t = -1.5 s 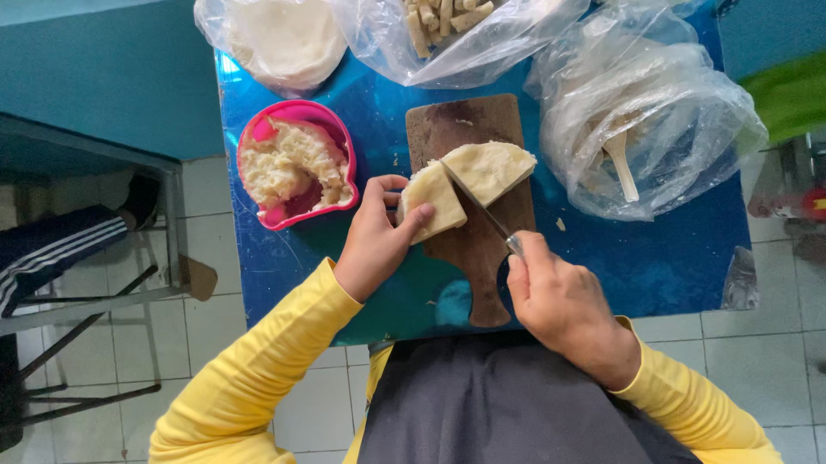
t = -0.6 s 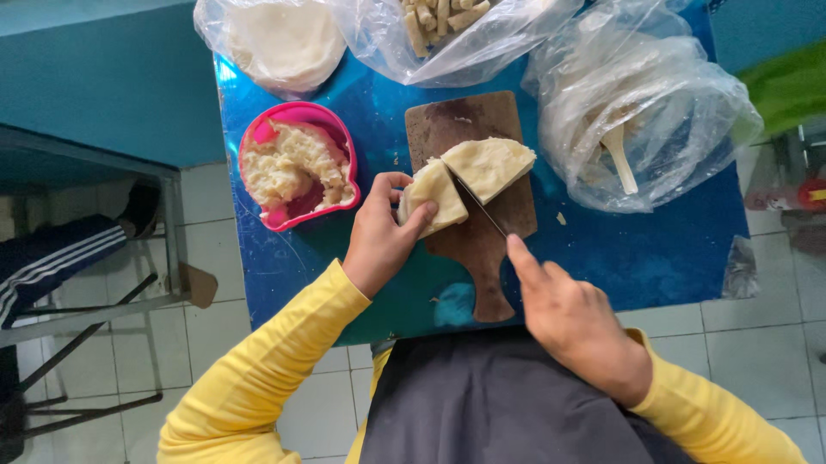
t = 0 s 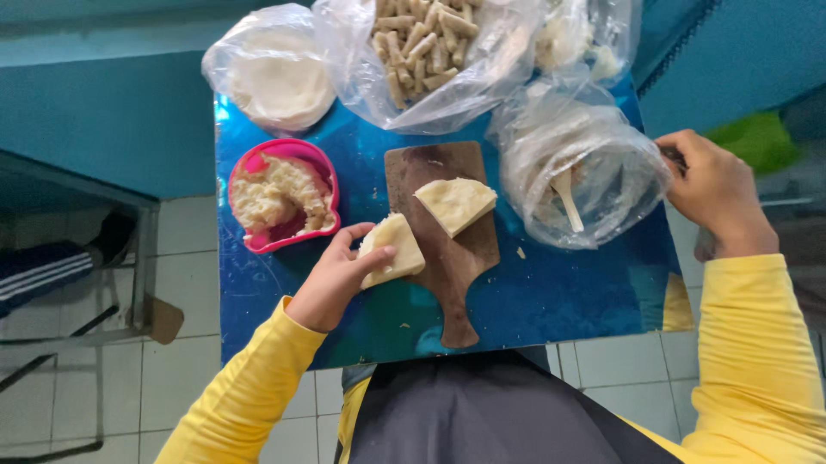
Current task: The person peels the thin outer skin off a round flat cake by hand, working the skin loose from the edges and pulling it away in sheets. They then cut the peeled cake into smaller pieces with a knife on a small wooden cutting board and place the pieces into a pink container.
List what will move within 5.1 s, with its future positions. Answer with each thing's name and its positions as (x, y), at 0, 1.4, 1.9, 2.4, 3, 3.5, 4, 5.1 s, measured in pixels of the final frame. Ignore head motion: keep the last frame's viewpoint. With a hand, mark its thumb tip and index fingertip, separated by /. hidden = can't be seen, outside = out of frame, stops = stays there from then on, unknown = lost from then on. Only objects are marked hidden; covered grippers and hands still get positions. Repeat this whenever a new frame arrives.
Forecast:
wedge-shaped stack of pastry sheets: (392, 249) (407, 236) (408, 241) (407, 243) (417, 238) (411, 237) (416, 234) (266, 111)
clear plastic bag of round pastry sheets: (274, 73) (281, 62) (272, 56) (269, 59) (279, 70) (283, 66) (290, 64) (287, 71)
left hand: (390, 250)/(381, 228) (355, 112)/(346, 72) (327, 75)/(330, 16) outside outside (289, 120)/(290, 60) outside (225, 61)/(244, 62)
right hand: (655, 156)/(661, 141) (419, 261)/(399, 217) (419, 268)/(397, 224) (417, 269)/(396, 225) (429, 264)/(409, 219) (426, 258)/(410, 212) (430, 255)/(412, 211) (244, 100)/(262, 89)

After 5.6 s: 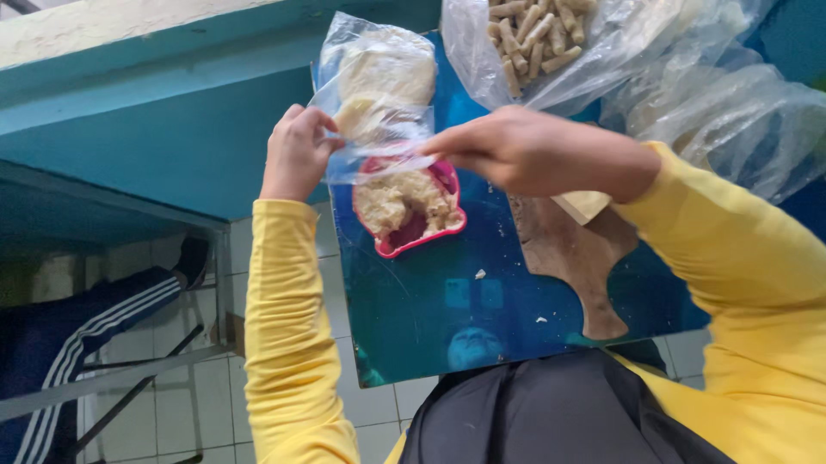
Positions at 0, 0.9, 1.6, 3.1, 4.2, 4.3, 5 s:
wedge-shaped stack of pastry sheets: (583, 204) (570, 199) (615, 145) (540, 184) (560, 190) (565, 193) (584, 178)
clear plastic bag of round pastry sheets: (379, 90) (372, 86) (358, 91) (377, 92) (405, 81) stops
left hand: (346, 134)/(335, 124) (385, 136)/(390, 115) (321, 158)/(339, 147) (389, 136)/(360, 116) (458, 181)/(453, 147) (503, 180)/(527, 163) (516, 228)/(578, 223)
right hand: (463, 165)/(438, 151) (550, 215)/(527, 180) (596, 135)/(596, 102) (539, 178)/(534, 161) (580, 190)/(565, 166) (584, 192)/(572, 170) (588, 220)/(607, 177)

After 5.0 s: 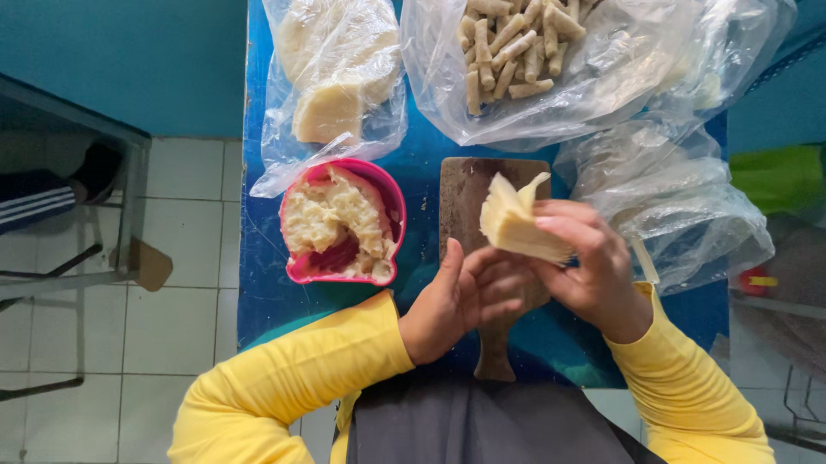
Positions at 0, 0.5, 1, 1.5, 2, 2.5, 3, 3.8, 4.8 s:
wedge-shaped stack of pastry sheets: (520, 220) (486, 223) (527, 211) (521, 192) (493, 218) (485, 240) (483, 276) (481, 227) (472, 249)
thinner wedge of pastry sheets: hidden hidden (476, 243) (354, 85) (320, 115) stops
left hand: (451, 237)/(512, 245) (464, 245)/(495, 231) (481, 259)/(482, 224) (321, 83)/(343, 33) (350, 165)/(363, 94) (460, 232)/(486, 231) (477, 283)/(487, 263) (471, 267)/(480, 211) (481, 287)/(477, 242)
right hand: (518, 253)/(544, 221) (503, 255)/(502, 237) (569, 199)/(557, 193) (560, 176)/(549, 170) (524, 196)/(510, 193) (508, 225)/(497, 213) (506, 266)/(496, 253) (488, 257)/(489, 245) (492, 262)/(489, 249)

